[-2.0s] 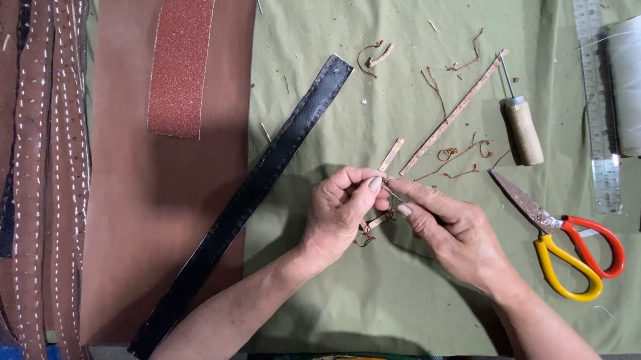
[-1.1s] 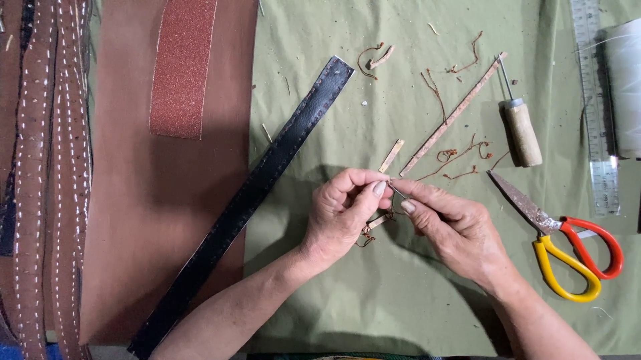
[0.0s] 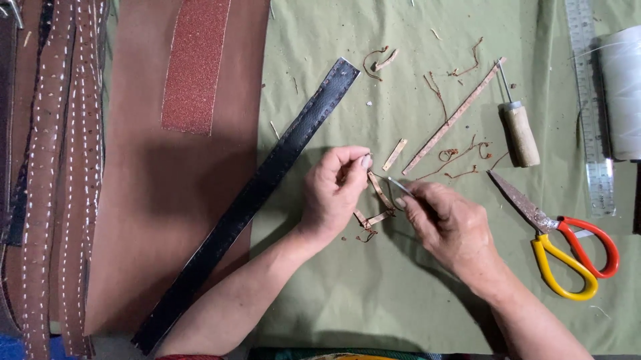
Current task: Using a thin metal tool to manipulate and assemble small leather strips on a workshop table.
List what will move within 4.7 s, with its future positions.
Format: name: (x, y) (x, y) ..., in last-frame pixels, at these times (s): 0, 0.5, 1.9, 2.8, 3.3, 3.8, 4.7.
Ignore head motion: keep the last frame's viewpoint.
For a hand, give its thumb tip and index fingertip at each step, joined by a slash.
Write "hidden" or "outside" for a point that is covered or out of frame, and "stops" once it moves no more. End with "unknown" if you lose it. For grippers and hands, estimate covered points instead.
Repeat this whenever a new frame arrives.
long thin metal needle: (404, 189) (409, 223) (465, 196) (443, 186) (447, 185) (411, 162) (407, 159)
small tan leather strips tied with thread: (379, 205) (362, 204) (394, 188) (391, 181) (395, 183) (388, 183) (388, 182)
left hand: (361, 161)/(364, 154) (352, 150)/(354, 141) (399, 152)/(402, 141) (393, 151)/(394, 142) (395, 149)/(399, 148) (389, 144)/(392, 144) (388, 144)/(392, 146)
right hand: (402, 202)/(405, 192) (377, 219)/(371, 212) (429, 172)/(432, 153) (408, 161)/(412, 148) (413, 159)/(417, 150) (414, 171)/(406, 140) (410, 169)/(401, 141)

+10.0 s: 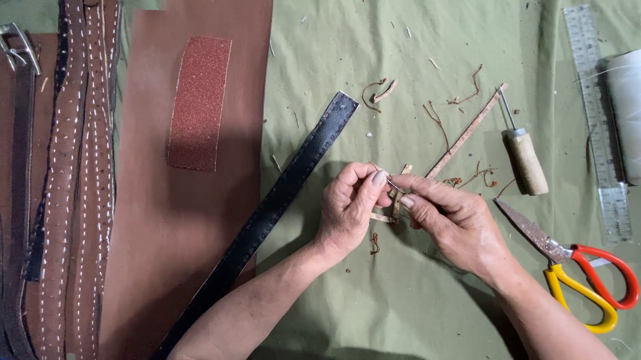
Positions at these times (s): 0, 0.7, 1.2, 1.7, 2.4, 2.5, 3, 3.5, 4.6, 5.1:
long thin metal needle: (399, 189) (400, 190) (399, 190) (400, 190) (405, 188) (406, 188) (408, 188) (410, 190) (414, 193) (413, 195)
left hand: (379, 173)/(383, 180) (378, 176)/(385, 181) (378, 175)/(384, 181) (380, 176)/(385, 183) (381, 178)/(389, 176) (383, 179)/(391, 174) (392, 184)/(394, 176) (387, 181)/(392, 174) (386, 183)/(391, 175) (392, 185)/(395, 179)
right hand: (406, 202)/(397, 181) (406, 204)/(399, 182) (405, 203)/(397, 183) (407, 203)/(399, 183) (411, 201)/(404, 178) (412, 200)/(403, 178) (410, 199)/(402, 174) (413, 196)/(404, 178) (417, 200)/(415, 194) (417, 201)/(415, 198)

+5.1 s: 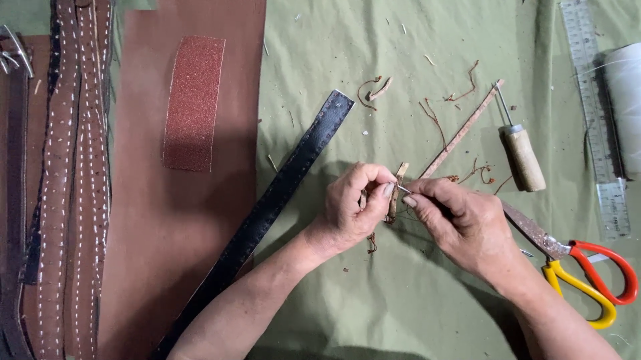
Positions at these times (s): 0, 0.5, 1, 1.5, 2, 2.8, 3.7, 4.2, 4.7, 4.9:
long thin metal needle: (409, 192) (413, 194) (412, 186) (420, 185) (437, 178) (441, 187) (454, 192) (460, 189) (515, 198) (556, 189)
small tan leather strips tied with thread: (389, 208) (392, 204) (392, 201) (394, 200) (393, 201) (402, 186) (390, 200) stops
left hand: (388, 183)/(390, 177) (381, 183)/(386, 181) (364, 167)/(372, 157) (379, 184)/(383, 160) (378, 175)/(386, 164) (407, 194)/(396, 198) (383, 177)/(376, 176) (376, 171)/(373, 158) stops
right hand: (412, 199)/(410, 195) (416, 198)/(398, 173) (419, 188)/(407, 174) (417, 197)/(413, 167) (429, 190)/(436, 150) (421, 190)/(427, 165) (426, 222)/(437, 153) (442, 206)/(459, 133) (479, 213)/(485, 179) (504, 187)/(526, 123)

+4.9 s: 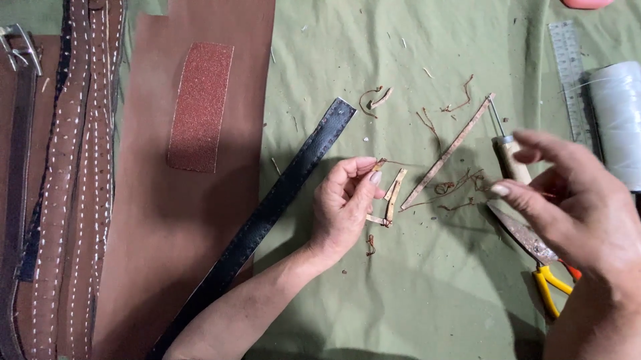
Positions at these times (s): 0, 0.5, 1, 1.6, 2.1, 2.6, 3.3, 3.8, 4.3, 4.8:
long thin metal needle: (546, 196) (539, 236) (483, 212) (429, 189) (409, 193) (408, 194) (411, 194) (416, 195) stops
left hand: (375, 175)/(375, 164) (374, 174)/(374, 163) (373, 178)/(378, 164) (384, 187)/(387, 175) (389, 189)/(392, 178) (391, 190)/(394, 180) (393, 191)/(395, 182) (389, 195)/(398, 185) (404, 202)/(396, 194) (395, 193)/(395, 183)
right hand: (498, 193)/(519, 134) (576, 209)/(567, 120) (541, 181)/(528, 141) (435, 198)/(417, 178) (416, 205)/(402, 179) (415, 205)/(400, 181) (418, 205)/(403, 185) (422, 208)/(410, 186) (421, 211)/(411, 184) (420, 214)/(409, 188)

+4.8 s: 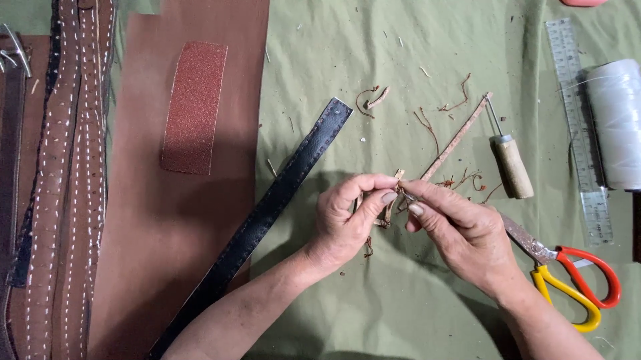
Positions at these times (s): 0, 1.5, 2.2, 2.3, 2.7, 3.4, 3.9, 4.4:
long thin metal needle: (411, 198) (460, 195) (438, 200) (435, 199) (451, 225) (475, 202) (443, 163) (443, 163)
left hand: (391, 192)/(391, 181) (388, 193)/(391, 203) (387, 194)/(391, 198) (383, 189)/(387, 192) (357, 171)/(364, 153) (385, 180)/(384, 182) (392, 198)/(392, 193) (388, 198)/(385, 195)
right hand: (416, 213)/(404, 187) (433, 202)/(437, 195) (417, 212)/(416, 199) (416, 213)/(408, 193) (423, 204)/(419, 184) (451, 167)/(444, 179) (403, 223)/(397, 173) (418, 198)/(414, 194)

